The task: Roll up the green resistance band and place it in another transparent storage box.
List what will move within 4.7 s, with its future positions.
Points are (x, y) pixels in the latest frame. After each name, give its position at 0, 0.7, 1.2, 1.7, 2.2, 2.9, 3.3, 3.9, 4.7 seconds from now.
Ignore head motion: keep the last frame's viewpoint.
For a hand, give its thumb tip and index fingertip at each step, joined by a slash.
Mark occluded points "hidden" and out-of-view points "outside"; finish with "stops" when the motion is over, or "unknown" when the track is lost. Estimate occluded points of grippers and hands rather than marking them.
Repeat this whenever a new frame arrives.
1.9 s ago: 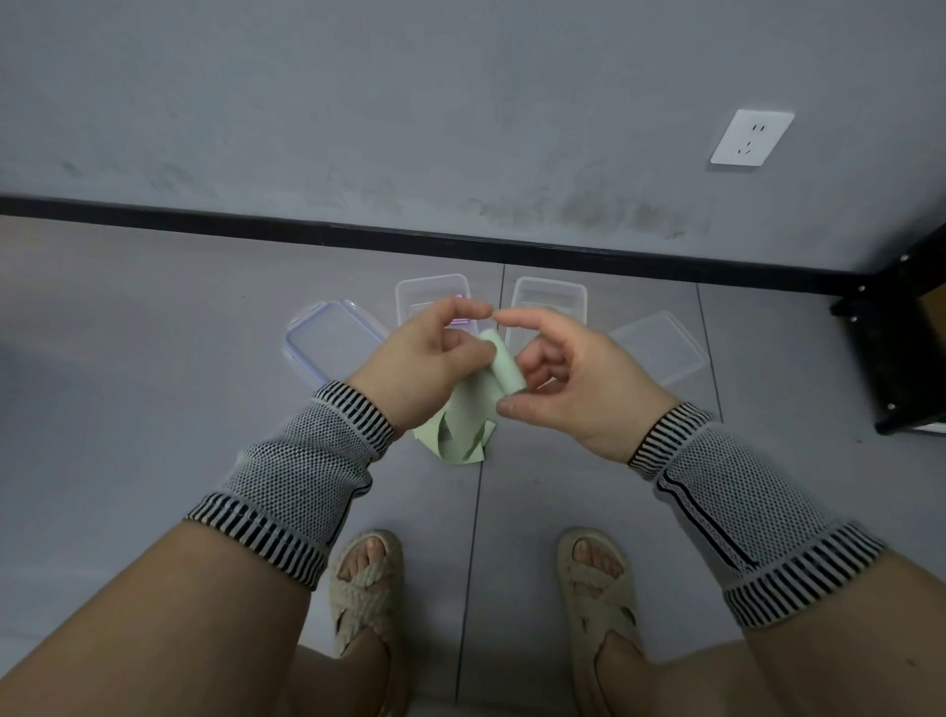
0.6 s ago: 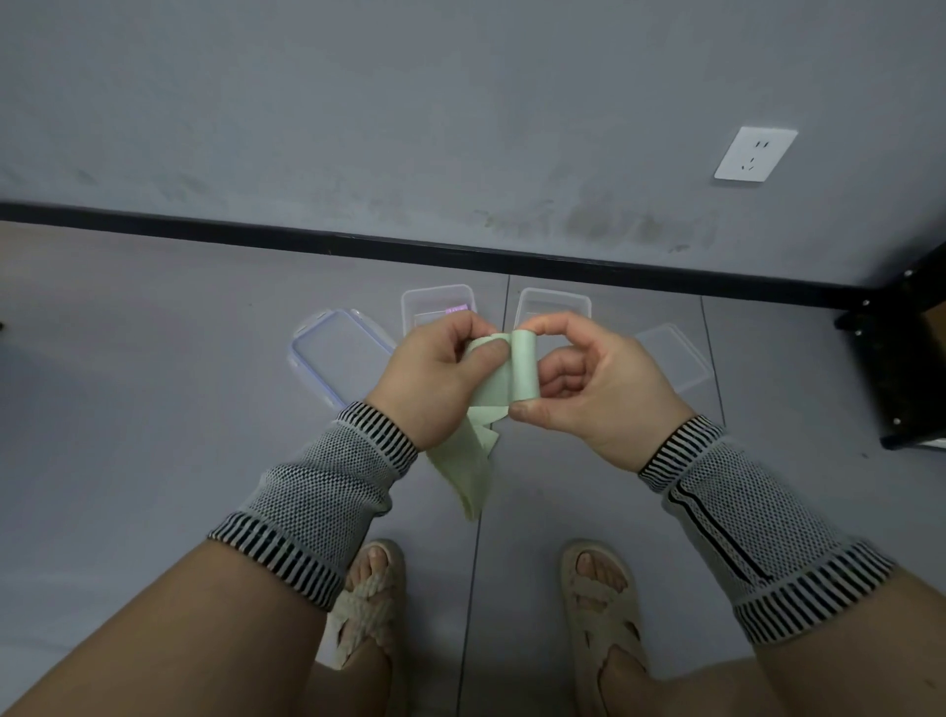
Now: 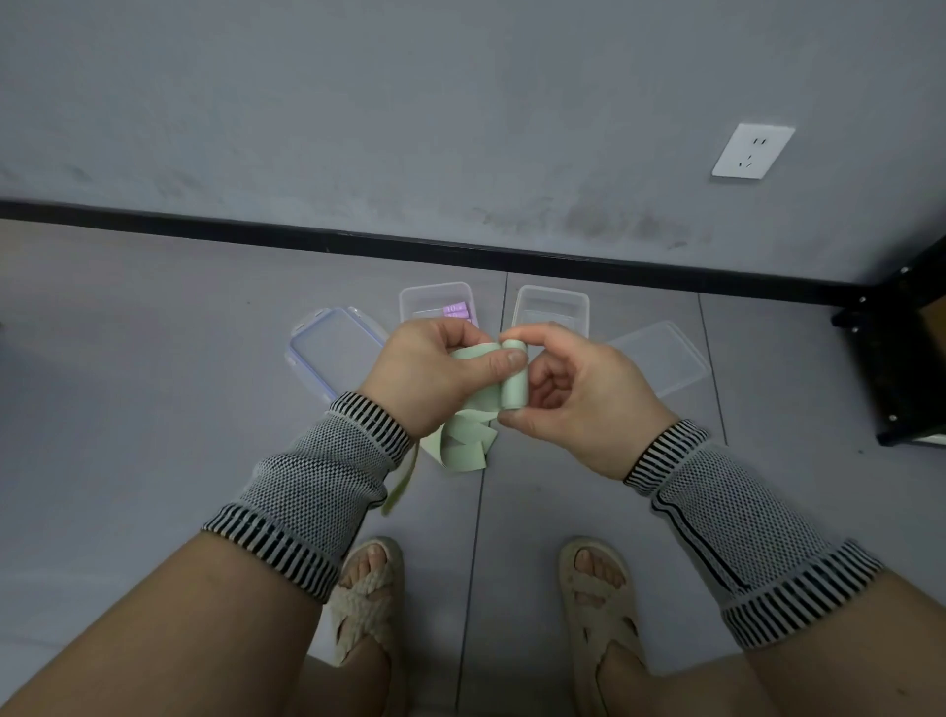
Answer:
green resistance band: (506, 378) (500, 362) (509, 368) (525, 370) (521, 365) (511, 376) (516, 363) (531, 356) (529, 371)
left hand: (522, 353)/(501, 360) (502, 323)/(500, 323) (499, 334)/(501, 318) (518, 352)/(505, 324) (506, 354)/(503, 368) (505, 325)/(516, 342) (498, 335)/(515, 320) (506, 317)/(526, 323) (510, 352)/(522, 323)
right hand: (493, 420)/(492, 339) (530, 338)/(533, 324) (536, 333)/(543, 303) (540, 326)/(543, 322) (543, 326)/(548, 327) (527, 344)/(531, 322) (528, 349)/(517, 335) (512, 360)/(533, 377) (541, 327)/(535, 331)

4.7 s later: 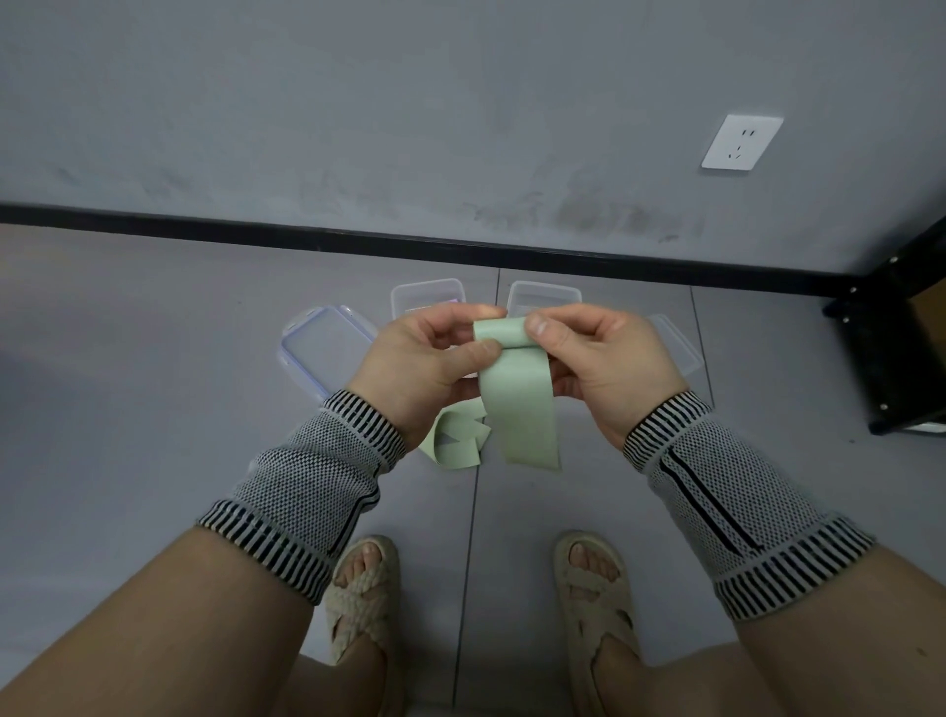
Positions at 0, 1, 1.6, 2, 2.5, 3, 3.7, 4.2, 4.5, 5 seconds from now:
green resistance band: (514, 367) (508, 361) (509, 359) (511, 358) (512, 352) (504, 354) (519, 345) (520, 345) (509, 342) (503, 350)
left hand: (496, 349)/(507, 318) (494, 345)/(490, 319) (484, 331)/(484, 320) (490, 343)/(490, 315) (494, 333)/(498, 321) (490, 346)/(486, 318) (515, 345)/(479, 349) (511, 350)/(487, 357) (492, 333)/(469, 346) (498, 334)/(504, 318)
right hand: (526, 323)/(520, 327) (525, 323)/(522, 315) (522, 336)/(528, 310) (529, 323)/(525, 313) (524, 337)/(531, 309) (531, 320)/(515, 319) (540, 301)/(527, 327) (546, 299)/(529, 329) (532, 307)/(527, 334) (505, 341)/(520, 299)

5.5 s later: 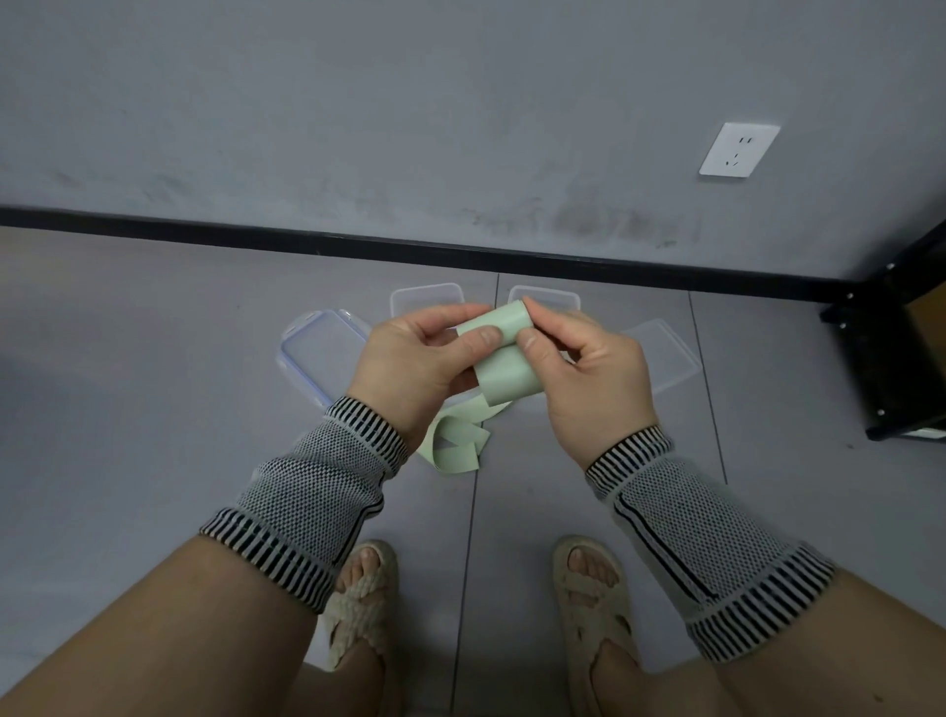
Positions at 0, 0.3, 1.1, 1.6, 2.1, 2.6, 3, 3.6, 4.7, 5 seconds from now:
green resistance band: (500, 344) (502, 349) (503, 362) (506, 368) (505, 354) (520, 345) (519, 348) (511, 333) stops
left hand: (496, 334)/(497, 312) (501, 337)/(502, 320) (498, 349)/(506, 354) (517, 359)/(509, 339) (496, 340)/(506, 325) (490, 345)/(513, 336) (494, 353)/(508, 342) (505, 348)/(499, 347) (493, 339)/(499, 303) (494, 345)/(506, 324)
right hand: (524, 332)/(519, 300) (526, 330)/(514, 299) (504, 353)/(494, 313) (521, 333)/(515, 338) (523, 337)/(515, 329) (546, 314)/(535, 329) (543, 315)/(530, 337) (542, 314)/(536, 325) (517, 353)/(524, 312) (521, 357)/(525, 312)

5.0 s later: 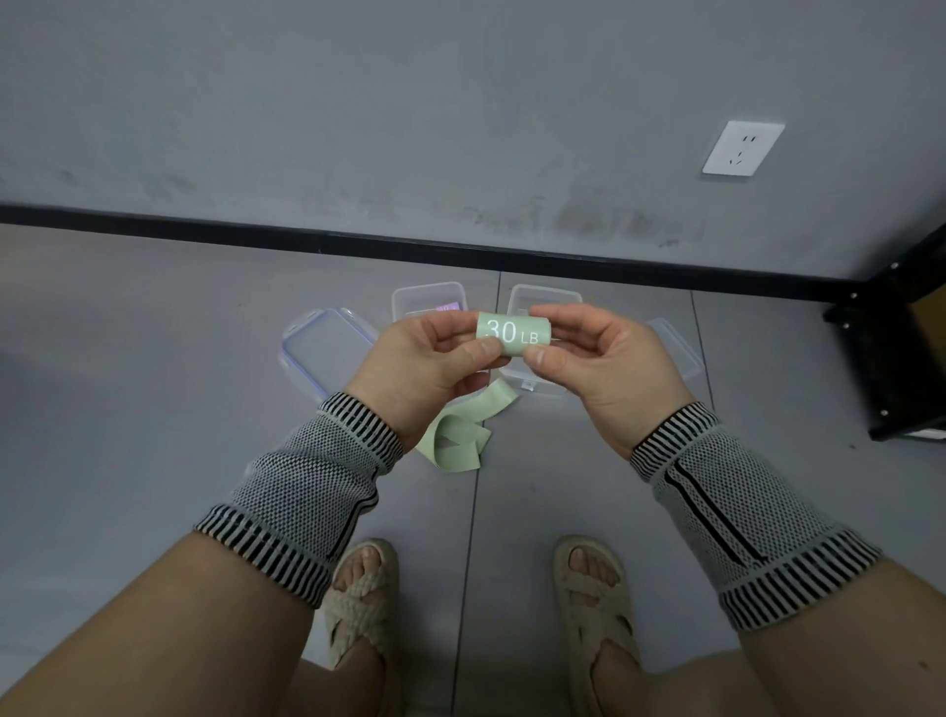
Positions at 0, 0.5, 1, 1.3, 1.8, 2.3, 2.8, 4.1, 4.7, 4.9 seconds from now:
green resistance band: (513, 333) (516, 331) (573, 320) (577, 311) (557, 306) (558, 310) (556, 313) (548, 320) stops
left hand: (497, 344)/(508, 323) (498, 339)/(504, 320) (558, 325)/(550, 319) (570, 312)/(559, 307) (550, 305)/(543, 302) (555, 318)/(555, 300) (552, 316)/(553, 305) (546, 322)/(540, 313) stops
right hand: (524, 356)/(528, 312) (528, 350)/(532, 318) (586, 334)/(581, 313) (583, 319)/(584, 301) (562, 309)/(570, 298) (563, 312)/(569, 302) (562, 321)/(588, 297) (546, 351)/(571, 316) stops

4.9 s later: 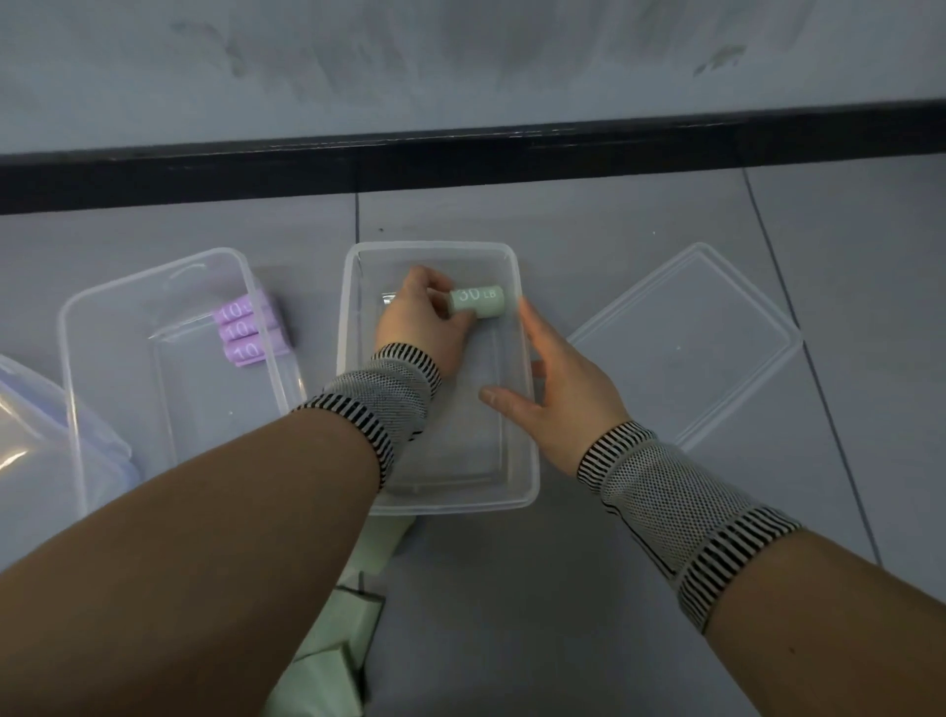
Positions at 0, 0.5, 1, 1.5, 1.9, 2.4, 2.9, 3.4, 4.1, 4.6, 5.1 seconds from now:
green resistance band: (477, 300) (468, 301) (471, 306) (455, 306) (453, 304) (454, 306) (448, 303) (447, 301) (449, 296) (447, 269) (447, 269)
left hand: (465, 305)/(450, 288) (464, 314)/(446, 293) (466, 311)/(447, 288) (446, 290)/(425, 290) (443, 300)/(425, 279) (443, 309)/(426, 296) (439, 309)/(414, 284) (441, 319)/(417, 286) (443, 315)/(416, 284) (438, 305)/(417, 267) (423, 297)/(409, 260)
right hand: (476, 386)/(519, 287) (472, 385)/(513, 287) (471, 387)/(513, 286) (468, 388)/(504, 289) (462, 385)/(496, 285) (458, 384)/(495, 288) (455, 384)/(492, 287) (455, 374)/(491, 284) (497, 353)/(494, 281) (493, 325)/(497, 254) (475, 318)/(499, 252)

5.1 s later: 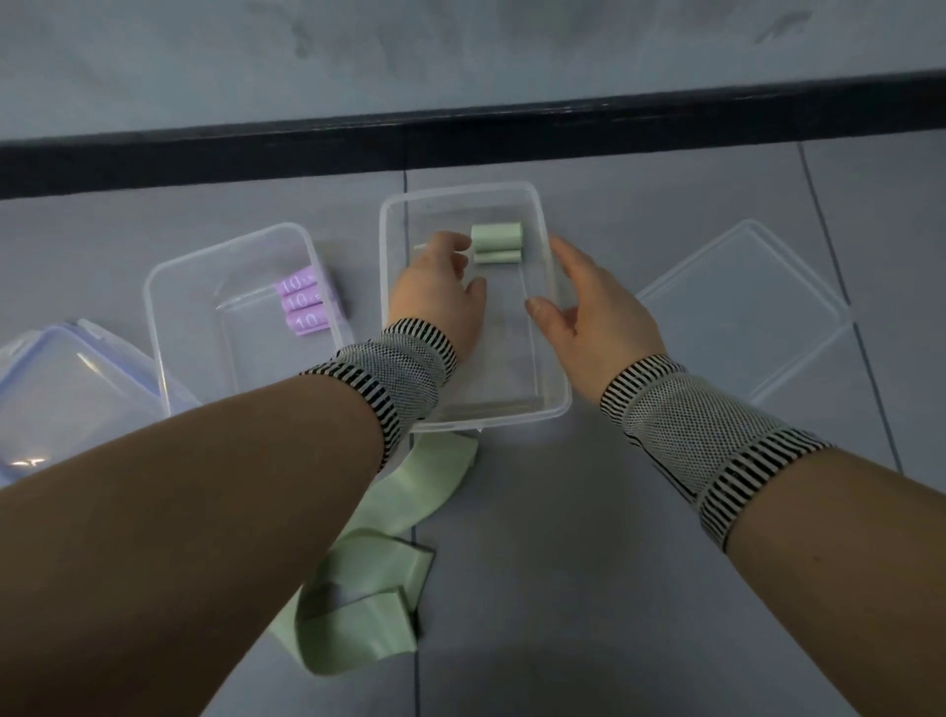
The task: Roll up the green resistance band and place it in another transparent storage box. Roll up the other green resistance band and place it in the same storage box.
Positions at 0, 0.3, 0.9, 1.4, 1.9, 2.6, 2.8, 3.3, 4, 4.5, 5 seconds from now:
green resistance band: (399, 500) (399, 500) (399, 500) (380, 529) outside hidden hidden hidden hidden hidden hidden
left hand: (475, 272)/(461, 237) (480, 337)/(480, 315) (403, 604)/(388, 526) (364, 577)/(342, 512) outside/(321, 602) unknown
right hand: (528, 292)/(552, 228) (531, 389)/(550, 323) (450, 618)/(454, 538) (413, 531)/(424, 474) outside unknown

